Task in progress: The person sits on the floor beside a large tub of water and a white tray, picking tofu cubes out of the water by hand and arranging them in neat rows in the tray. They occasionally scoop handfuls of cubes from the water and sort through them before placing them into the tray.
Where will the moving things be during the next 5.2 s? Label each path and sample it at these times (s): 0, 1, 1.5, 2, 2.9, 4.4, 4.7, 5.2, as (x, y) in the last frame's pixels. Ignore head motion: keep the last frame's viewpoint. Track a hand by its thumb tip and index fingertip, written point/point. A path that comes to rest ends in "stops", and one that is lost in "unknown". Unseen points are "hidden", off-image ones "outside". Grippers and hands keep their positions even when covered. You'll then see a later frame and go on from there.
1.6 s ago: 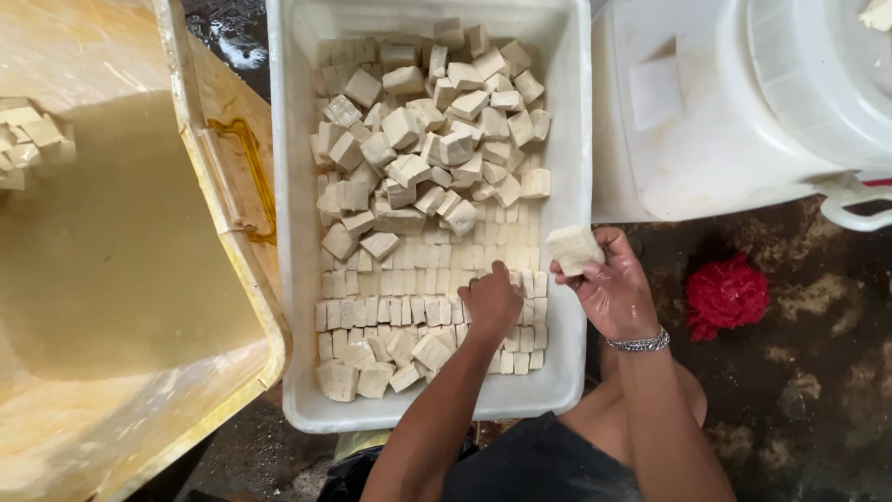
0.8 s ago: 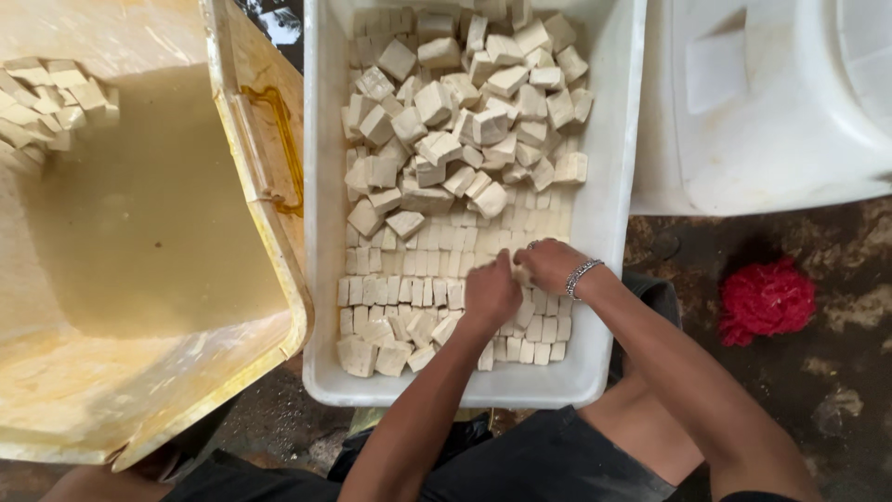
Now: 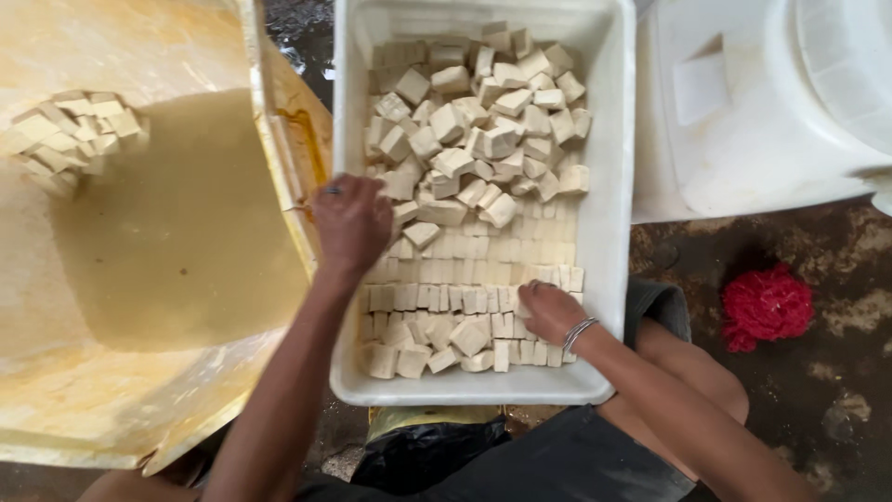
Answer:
handful of tofu cubes: (499, 142) (467, 148) (477, 152) (444, 120) (444, 108) (516, 279) stops
handful of tofu cubes: hidden hidden hidden hidden hidden hidden (522, 124) (521, 92)
left hand: (384, 205)/(385, 194) (359, 215)/(357, 210) (363, 216)/(361, 210) (361, 219)/(360, 217) (369, 215)/(363, 209) (510, 283)/(500, 254) (389, 212)/(381, 182) (365, 209)/(357, 197)
right hand: (526, 317)/(528, 294) (462, 182)/(468, 148) (475, 175)/(486, 139) (481, 156)/(447, 127) (447, 142)/(467, 74) (519, 219)/(507, 194) (513, 161)/(508, 138) (514, 123)/(533, 101)

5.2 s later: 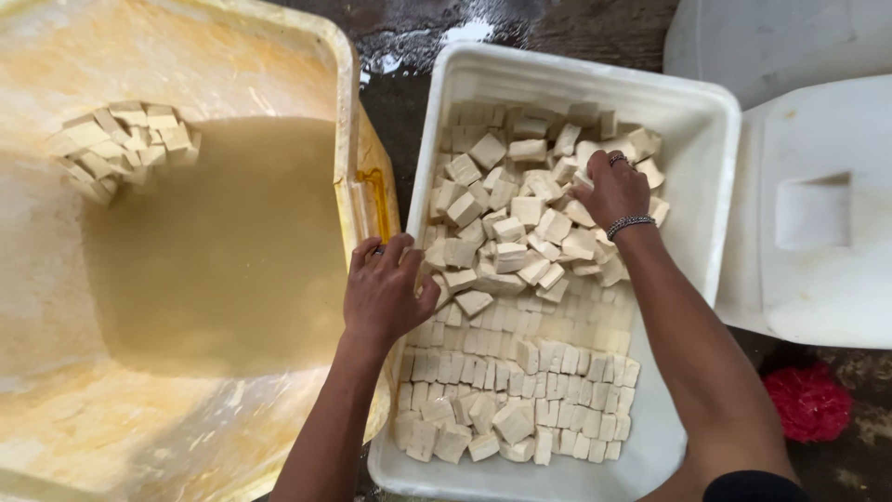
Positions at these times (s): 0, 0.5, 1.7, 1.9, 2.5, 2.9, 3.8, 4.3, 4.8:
handful of tofu cubes: (591, 165) (590, 174) (541, 246) (538, 259) (500, 285) (495, 307) (485, 349) stops
row of tofu pieces: hidden hidden hidden hidden hidden hidden (534, 257) (526, 241) (510, 235)
white tofu cube: hidden hidden hidden hidden hidden (437, 288) (437, 288) (438, 269) (440, 251)
left hand: (424, 276)/(417, 260) (427, 274)/(417, 262) (429, 269)/(420, 259) (432, 269)/(423, 259) (437, 269)/(428, 257) (488, 341)/(488, 315) (471, 321)/(470, 316) (463, 255)/(455, 235) (468, 292)/(468, 282)
right hand: (576, 191)/(601, 174) (582, 197)/(593, 173) (542, 259)/(558, 228) (528, 253)/(563, 233) (514, 298)/(524, 251) (525, 350)/(501, 325) (532, 277)/(532, 263) (518, 257)/(528, 238) (494, 244)/(507, 225)

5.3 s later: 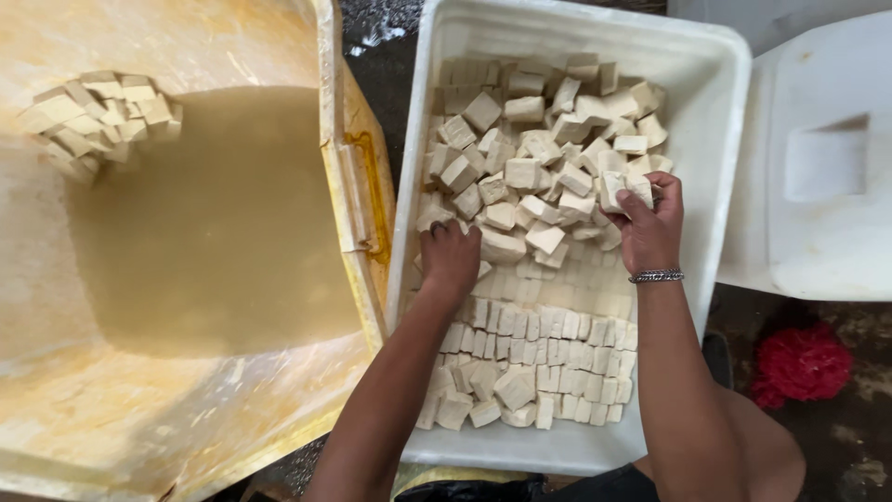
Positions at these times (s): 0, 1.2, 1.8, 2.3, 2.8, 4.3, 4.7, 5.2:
row of tofu pieces: (626, 192) (602, 161) (588, 163) (596, 158) (564, 186) (505, 286) (544, 288) (457, 275)
white tofu cube: (436, 220) (478, 385) (497, 313) (470, 329) (474, 340) (486, 303) (518, 324) (490, 400)
left hand: (466, 248)/(466, 237) (487, 384)/(481, 363) (505, 315)/(499, 297) (475, 327)/(475, 315) (476, 337)/(478, 327) (465, 298)/(490, 276) (493, 302)/(516, 290) (493, 388)/(498, 367)
right hand: (617, 193)/(640, 177) (585, 165)/(624, 140) (576, 177)/(590, 151) (581, 181)/(596, 148) (570, 209)/(573, 166) (495, 306)/(527, 261) (529, 313)/(570, 262) (469, 303)/(456, 270)

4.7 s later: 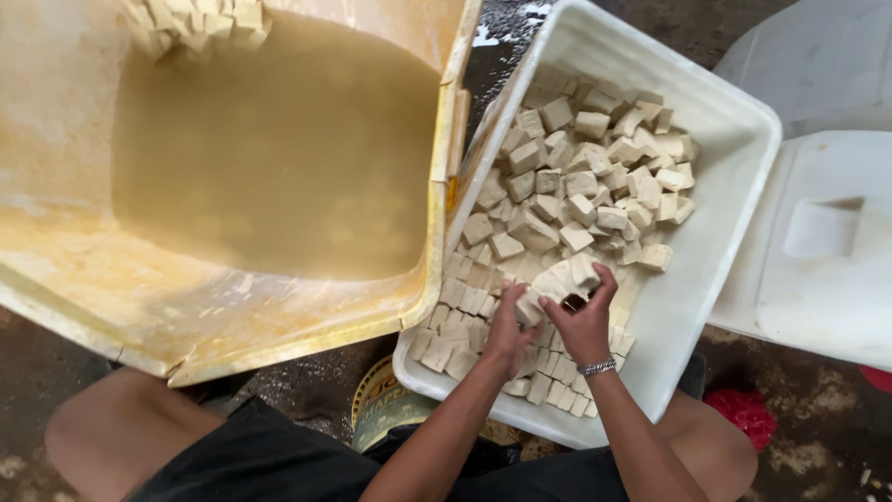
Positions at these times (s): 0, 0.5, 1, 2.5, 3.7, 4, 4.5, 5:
row of tofu pieces: (566, 279) (487, 250) hidden hidden (449, 269) hidden hidden hidden
white tofu cube: (527, 310) (489, 369) (479, 374) (540, 262) (572, 308) hidden hidden hidden
left hand: (508, 285)/(525, 284) (491, 360)/(496, 346) (477, 365)/(485, 351) (536, 276)/(536, 256) (553, 290)/(563, 292) (472, 247)/(474, 238) (459, 245)/(457, 229) (504, 252)/(493, 235)
right hand: (539, 302)/(589, 266) (482, 283)/(481, 249) (443, 269)/(448, 253) (555, 280)/(556, 245) (571, 314)/(586, 288) (559, 249)/(577, 228) (541, 258)/(554, 235) (568, 263)/(589, 240)

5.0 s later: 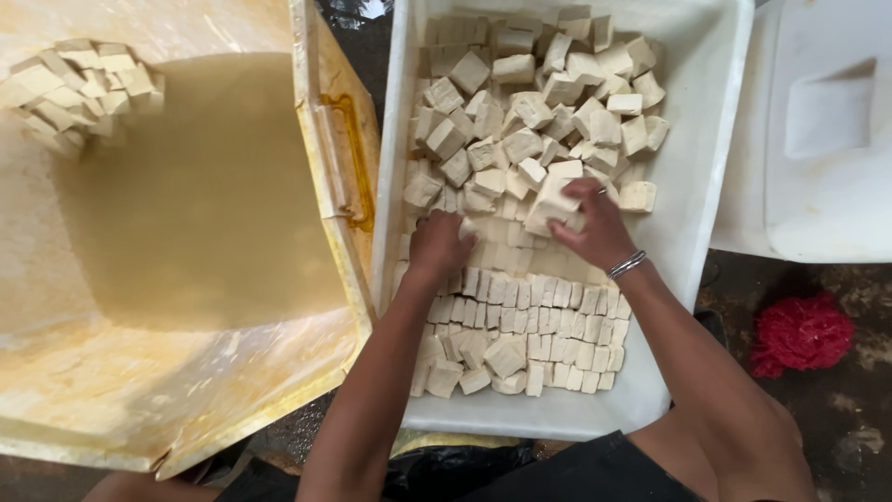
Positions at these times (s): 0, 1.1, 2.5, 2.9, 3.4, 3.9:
small stack of tofu pieces: (555, 201) (566, 253) (564, 271) stops
handful of tofu cubes: hidden hidden (629, 127) (616, 104) (633, 110) (598, 127)
left hand: (477, 235)/(462, 219) (558, 259)/(551, 233) (423, 197)/(416, 182) (425, 212)/(423, 209) (453, 169)/(443, 151) (453, 163)/(442, 132)
right hand: (550, 225)/(565, 194) (590, 283)/(559, 264) (618, 144)/(637, 121) (604, 113)/(631, 89) (615, 127)/(640, 96) (584, 137)/(625, 106)

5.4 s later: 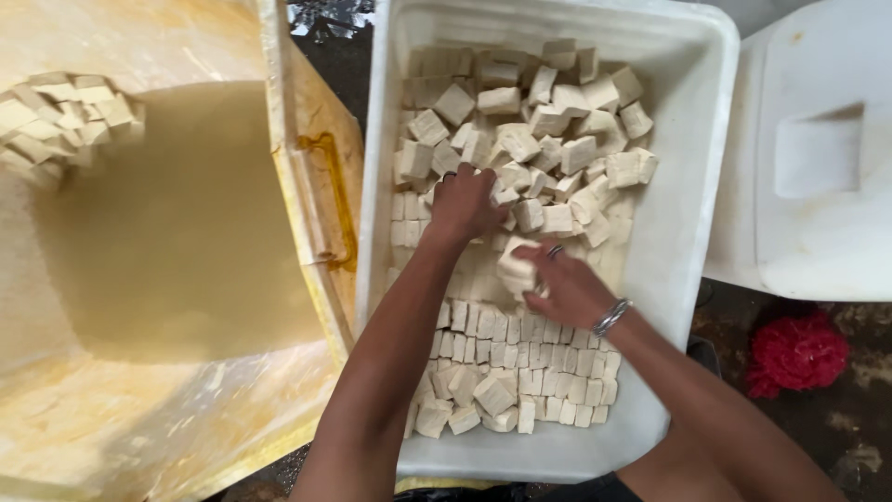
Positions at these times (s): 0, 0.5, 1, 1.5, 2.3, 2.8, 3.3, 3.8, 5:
handful of tofu cubes: (519, 268) (482, 284) hidden hidden (519, 295) (519, 295) (519, 295) (519, 295) hidden
few tofu cubes: (491, 188) (458, 252) (457, 276) (462, 283) (471, 294) (471, 294) hidden hidden hidden
row of tofu pieces: hidden hidden hidden hidden (578, 157) (586, 151) (512, 132) (503, 169) (510, 248)
white tofu cube: hidden hidden hidden hidden (444, 199) (478, 194) (479, 201) (434, 214) (487, 304)
left hand: (505, 213)/(491, 181) (467, 260)/(449, 238) (449, 281)/(449, 261) (472, 301)/(465, 286) (449, 205)/(426, 187) (487, 205)/(472, 202) (512, 235)/(501, 211) (438, 207)/(428, 193) (461, 296)/(480, 286)
right hand: (526, 295)/(516, 251) (498, 303)/(481, 281) (470, 282)/(463, 259) (483, 294)/(483, 286) (568, 166)/(592, 150) (566, 155)/(596, 137) (502, 160)/(516, 121) (501, 190)/(502, 159) (491, 280)/(520, 221)

